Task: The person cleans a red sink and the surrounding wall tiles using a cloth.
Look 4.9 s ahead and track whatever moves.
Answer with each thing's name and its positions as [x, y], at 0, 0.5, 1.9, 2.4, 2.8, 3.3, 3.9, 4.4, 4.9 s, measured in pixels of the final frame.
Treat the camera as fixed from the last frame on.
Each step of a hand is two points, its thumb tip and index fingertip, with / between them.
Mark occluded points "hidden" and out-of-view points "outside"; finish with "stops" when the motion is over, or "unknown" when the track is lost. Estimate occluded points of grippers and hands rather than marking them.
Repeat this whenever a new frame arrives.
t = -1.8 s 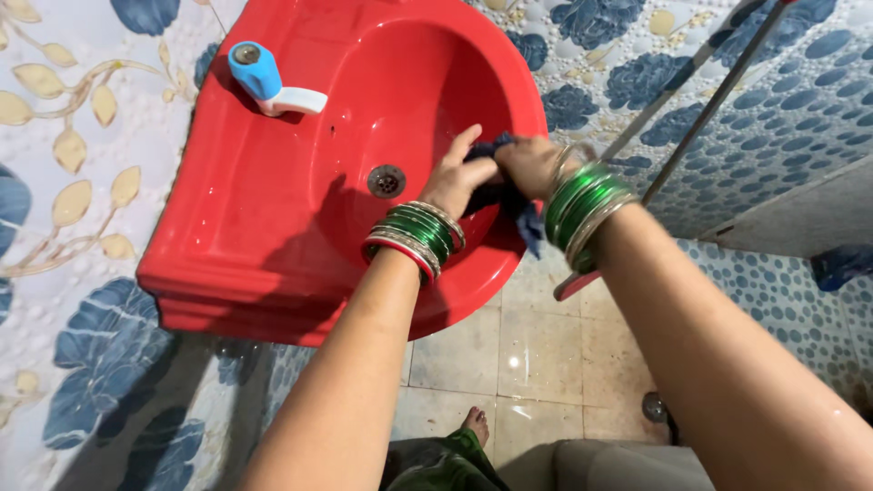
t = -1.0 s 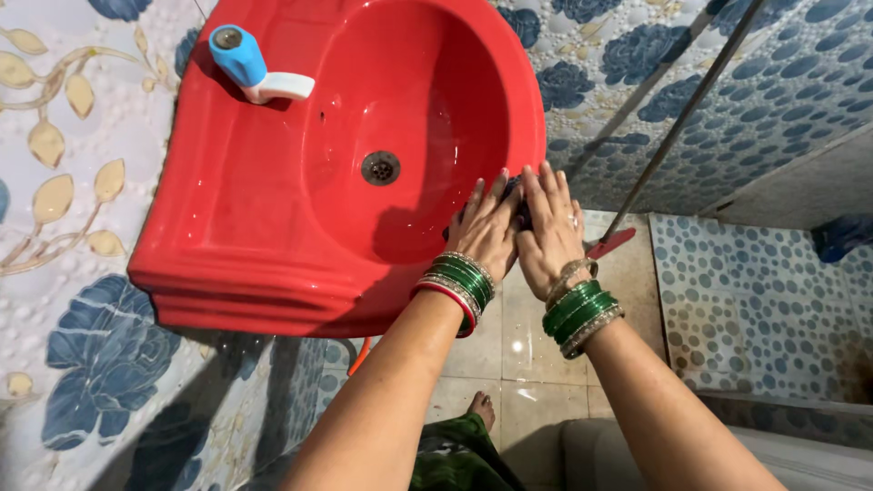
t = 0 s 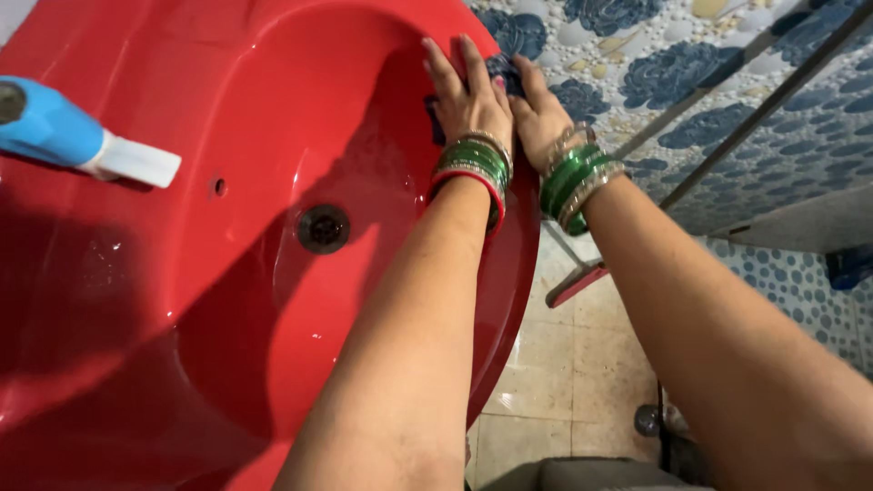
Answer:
dark blue checked cloth: [494, 82] [510, 111] [519, 143] [462, 34] [478, 44] [533, 174] [468, 307] [205, 402] [26, 326]
left hand: [501, 81]/[466, 35] [504, 112]/[494, 66] [508, 156]/[525, 108] [468, 51]/outside [475, 56]/[474, 12] [510, 202]/[526, 142] [456, 327]/[454, 270] [191, 434]/[168, 372] [20, 334]/outside
right hand: [516, 99]/[521, 55] [515, 135]/[537, 88] [521, 167]/[534, 112] [479, 54]/[482, 14] [488, 72]/[492, 22] [517, 209]/[536, 157] [463, 358]/[469, 290] [215, 451]/[190, 389] [30, 361]/[16, 294]

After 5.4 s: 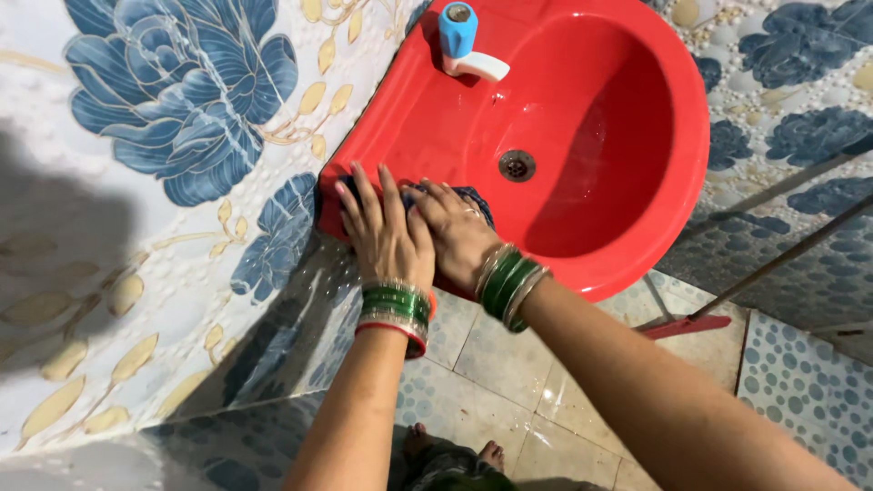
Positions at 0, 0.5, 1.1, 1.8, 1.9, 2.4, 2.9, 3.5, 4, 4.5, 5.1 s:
dark blue checked cloth: [416, 202] [417, 163] [414, 159] [594, 268] [673, 190] outside outside outside outside outside outside
left hand: [418, 209]/[386, 161] [427, 161]/[403, 120] [445, 170]/[419, 132] [635, 199]/[571, 212] [724, 137]/[638, 130] outside outside outside outside outside outside
right hand: [425, 229]/[416, 188] [425, 191]/[419, 147] [423, 204]/[420, 159] [603, 240]/[594, 221] [674, 181]/[656, 151] outside outside outside outside outside outside

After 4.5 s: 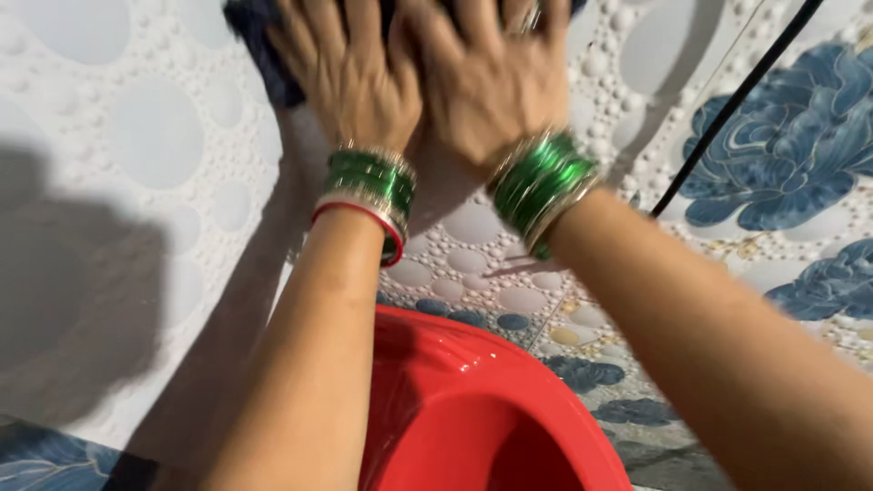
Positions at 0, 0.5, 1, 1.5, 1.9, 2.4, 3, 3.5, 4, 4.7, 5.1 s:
dark blue checked cloth: [389, 20] [461, 220] [663, 286] [831, 0] [672, 216] outside [503, 204] [366, 216] [489, 254] [710, 89] [684, 286]
left hand: [399, 29]/outside [454, 241]/[411, 213] [680, 315]/[668, 293] outside [688, 263]/[664, 216] [754, 63]/outside [513, 254]/[484, 215] [369, 244]/[369, 221] [486, 266]/[482, 263] outside/[864, 39] [757, 324]/[709, 283]
right hand: [428, 73]/outside [472, 273]/[455, 227] [681, 320]/[679, 302] outside [670, 260]/[682, 235] [752, 56]/outside [513, 251]/[506, 213] [395, 258]/[368, 236] [513, 300]/[485, 267] [835, 94]/outside [695, 311]/[722, 286]

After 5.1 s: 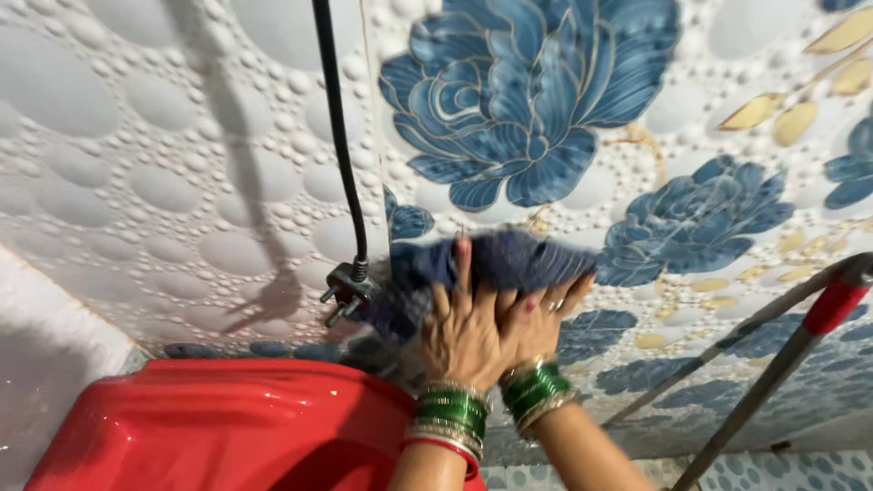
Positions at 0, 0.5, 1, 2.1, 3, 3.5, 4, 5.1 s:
dark blue checked cloth: [477, 276] [601, 30] outside outside [585, 81] [594, 161] [666, 412] outside
left hand: [532, 306]/[496, 268] [665, 109]/[619, 35] outside outside unknown
right hand: [502, 295]/[523, 262] [594, 94]/[647, 18] outside outside unknown

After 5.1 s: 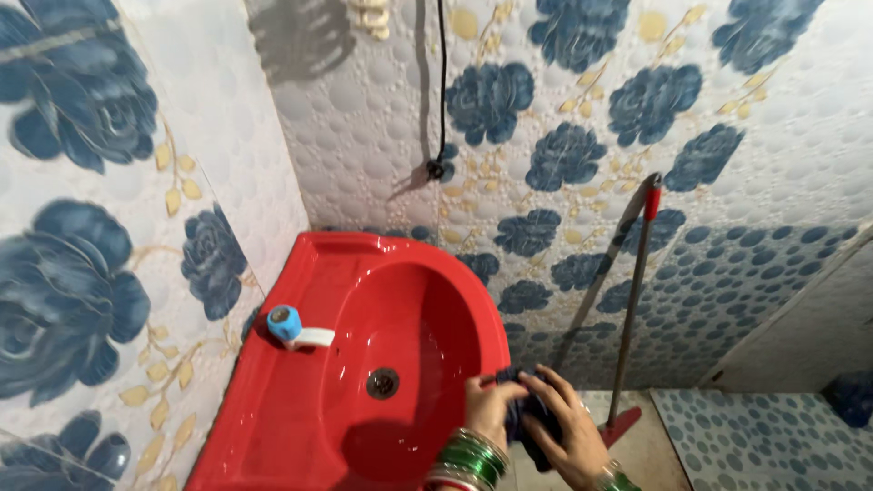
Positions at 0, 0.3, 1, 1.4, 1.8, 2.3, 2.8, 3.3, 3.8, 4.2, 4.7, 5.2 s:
dark blue checked cloth: [525, 406] [482, 357] [460, 281] [457, 283] [481, 351] [406, 463] [283, 433] [307, 380] [308, 399] [291, 361] [269, 311] [266, 304]
left hand: [523, 389]/[502, 377] [509, 352]/[495, 331] [486, 293]/[470, 268] [483, 294]/[471, 272] [499, 372]/[495, 343] [392, 453]/[385, 457] [279, 432]/[252, 412] [317, 385]/[277, 364] [328, 429]/[304, 386] [367, 434]/[358, 431] [275, 319]/[246, 302] [264, 309]/[265, 298]
right hand: [524, 429]/[521, 379] [477, 373]/[491, 341] [459, 309]/[448, 287] [456, 307]/[446, 285] [464, 379]/[464, 348] outside/[372, 453] outside/[241, 446] [288, 415]/[284, 387] [301, 443]/[298, 411] [355, 477]/[352, 466] [268, 322]/[277, 295] [264, 308]/[270, 293]

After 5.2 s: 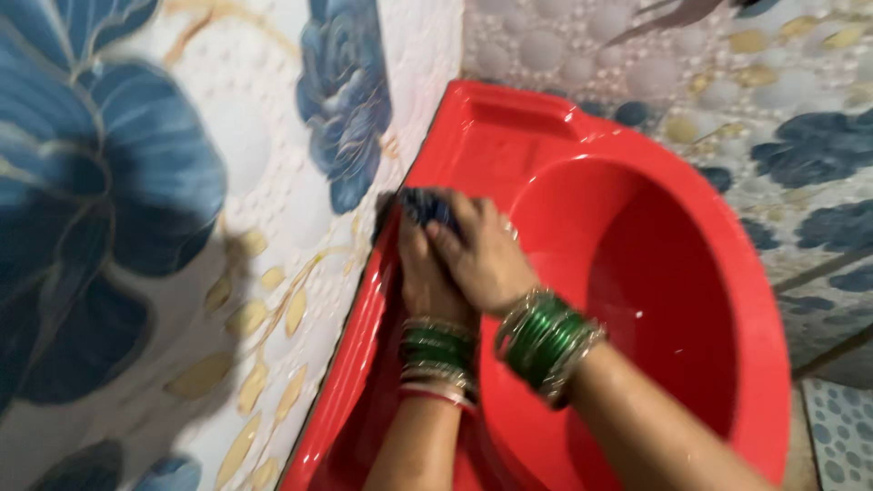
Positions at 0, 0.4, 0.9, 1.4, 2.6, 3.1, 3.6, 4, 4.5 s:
dark blue checked cloth: [428, 210] [429, 197] [444, 205] [465, 218] [478, 272] [489, 294] [521, 324] [556, 363] [597, 371]
left hand: [431, 221]/[418, 195] [464, 227]/[414, 194] [466, 242]/[411, 206] [460, 239]/[413, 205] [468, 255]/[425, 227] [463, 253]/[417, 221] [469, 257]/[427, 224] [470, 248]/[417, 212] [585, 346]/[538, 375]
right hand: [431, 220]/[434, 189] [438, 217]/[438, 186] [456, 205]/[443, 205] [471, 208]/[454, 229] [471, 272]/[483, 254] [484, 268]/[482, 254] [498, 265]/[486, 286] [549, 313]/[545, 339] [614, 338]/[596, 319]

